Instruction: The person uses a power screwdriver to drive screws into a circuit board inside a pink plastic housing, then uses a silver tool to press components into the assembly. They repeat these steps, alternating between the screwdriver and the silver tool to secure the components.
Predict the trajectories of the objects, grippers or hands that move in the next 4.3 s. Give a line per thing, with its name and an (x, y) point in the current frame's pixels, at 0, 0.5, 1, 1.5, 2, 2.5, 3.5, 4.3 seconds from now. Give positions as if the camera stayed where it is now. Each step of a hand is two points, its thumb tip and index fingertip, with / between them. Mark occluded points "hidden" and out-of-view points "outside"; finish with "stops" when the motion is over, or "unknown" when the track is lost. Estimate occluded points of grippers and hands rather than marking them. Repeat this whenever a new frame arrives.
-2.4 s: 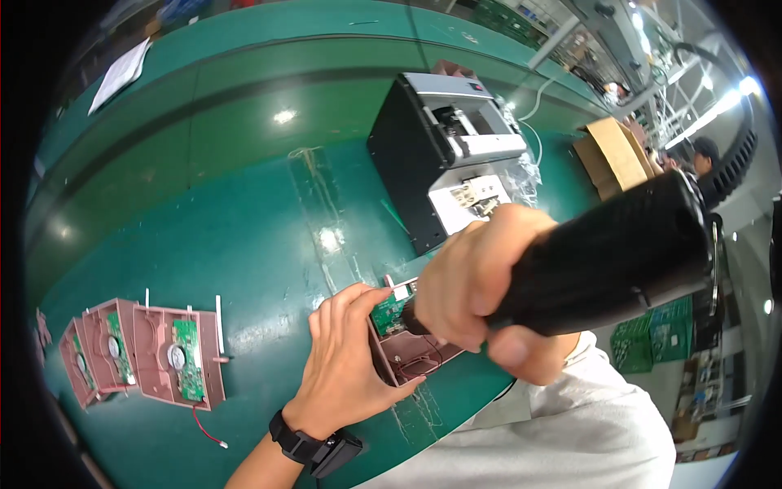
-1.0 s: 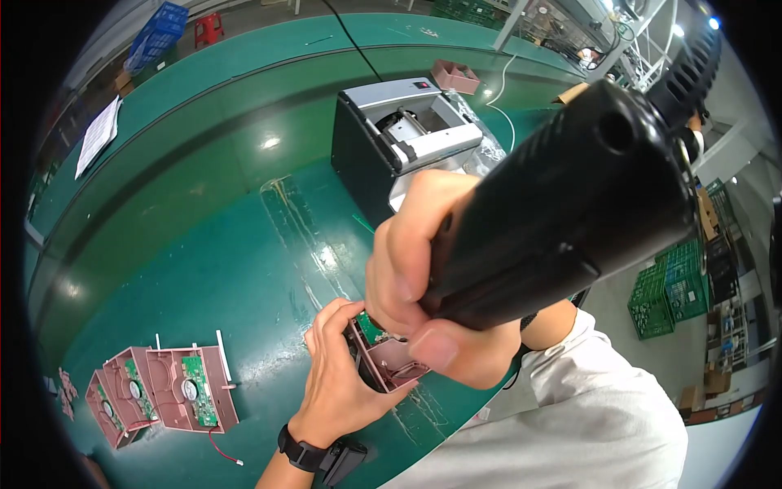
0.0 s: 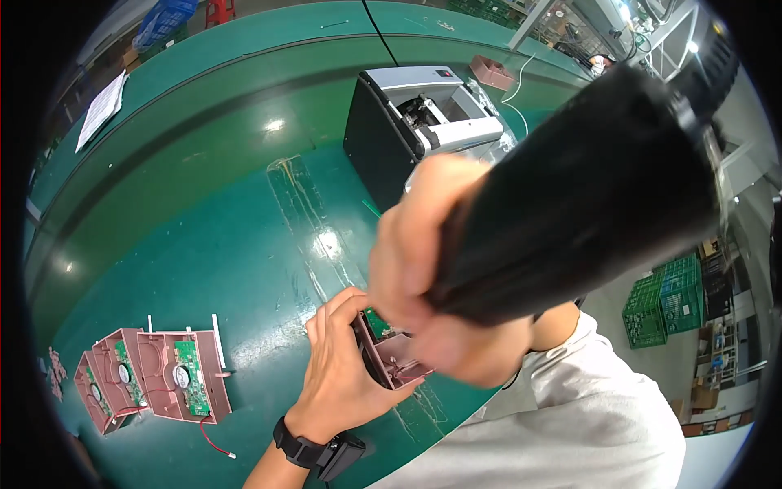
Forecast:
black power screwdriver: (556, 214) (633, 142) (641, 134) (568, 103) (572, 115) (589, 100) (548, 173) (535, 166)
pink housing with circuit board: (398, 344) (433, 324) (468, 303) (310, 117) stops
pink housing with circuit board: (183, 375) (183, 375) (183, 375) (183, 375) (203, 381) (349, 339) (390, 349) (393, 345)
left hand: (412, 382)/(370, 297) (401, 380)/(377, 296) (372, 377)/(353, 289) (167, 294)/(154, 233) (174, 341)/(169, 322) (295, 330)/(292, 311) (368, 309)/(371, 297) (377, 319)/(365, 288)
right hand: (585, 281)/(539, 180) (613, 168)/(563, 122) (627, 135)/(608, 114) (528, 81)/(531, 87) (540, 99)/(535, 95) (547, 108)/(549, 136) (412, 279)/(438, 215) (446, 219)/(469, 185)

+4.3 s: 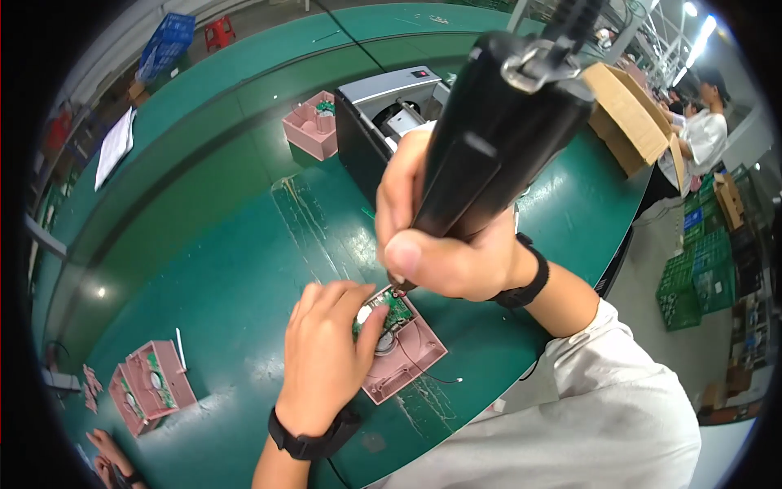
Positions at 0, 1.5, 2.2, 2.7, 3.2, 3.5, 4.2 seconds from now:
black power screwdriver: (477, 159) (542, 246) (574, 191) (563, 93) (542, 231) (518, 273) (585, 170)
pink housing with circuit board: (395, 344) (418, 334) (422, 325) (422, 325) (418, 336) (416, 338) (427, 328)
left hand: (379, 319)/(366, 292) (435, 368)/(388, 293) (429, 374)/(382, 299) (427, 374)/(385, 296) (434, 376)/(387, 296) (437, 374)/(385, 294) (428, 375)/(384, 293)
right hand: (385, 229)/(415, 190) (419, 378)/(421, 310) (540, 314)/(510, 225) (539, 92)/(527, 94) (405, 365)/(416, 280) (374, 388)/(376, 304) (538, 251)/(517, 171)

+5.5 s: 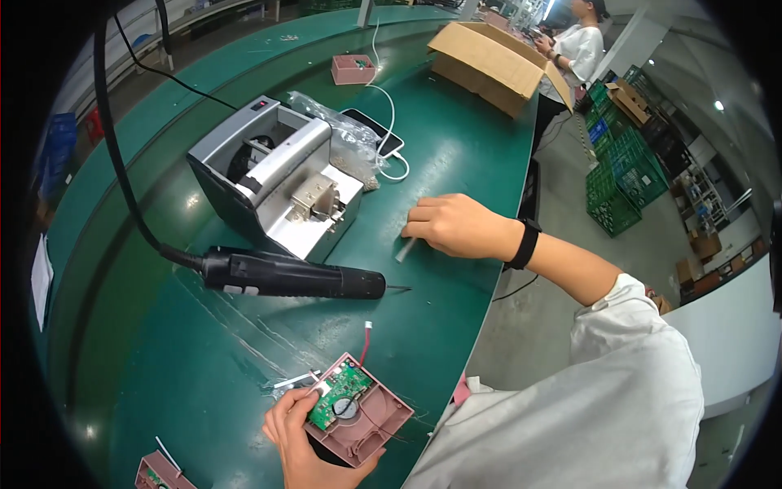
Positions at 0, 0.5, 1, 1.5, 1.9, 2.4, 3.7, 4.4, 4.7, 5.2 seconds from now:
pink housing with circuit board: (354, 411) (367, 415) (369, 414) (368, 411) (371, 405) (375, 404) (368, 427) (366, 432) (365, 431) (364, 423)
silver pen-shaped tool: (408, 244) (456, 260) (449, 257) (404, 96) (380, 132) (360, 329) (399, 413) (412, 419) (407, 411) (415, 388)
left hand: (373, 449)/(316, 392) (381, 454)/(326, 398) (382, 452)/(323, 394) (382, 451)/(327, 398) (384, 449)/(331, 403) (387, 446)/(337, 404) (391, 446)/(346, 427) (393, 448)/(344, 425) (393, 449)/(347, 425) (385, 447)/(344, 421)
right hand: (431, 234)/(414, 231) (454, 264)/(453, 260) (446, 263)/(448, 259) (388, 115)/(377, 101) (344, 161)/(332, 146) (346, 352)/(334, 347) (352, 417)/(342, 409) (356, 422)/(340, 408) (352, 414)/(340, 403) (352, 397)/(340, 398)

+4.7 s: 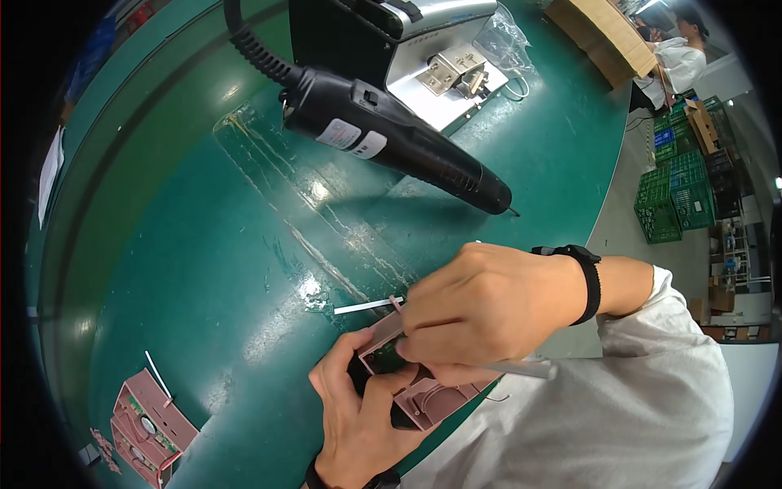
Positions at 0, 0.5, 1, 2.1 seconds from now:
pink housing with circuit board: (418, 377) (419, 366) (426, 359) (169, 171)
silver pen-shaped tool: (491, 364) (525, 340) (515, 313) (523, 160)
left hand: (442, 401)/(410, 369) (435, 399)/(407, 364) (438, 397)/(408, 358) (132, 357)/(111, 322)
right hand: (431, 360)/(420, 343) (455, 342)/(439, 341) (464, 322)/(453, 323) (533, 140)/(524, 115)

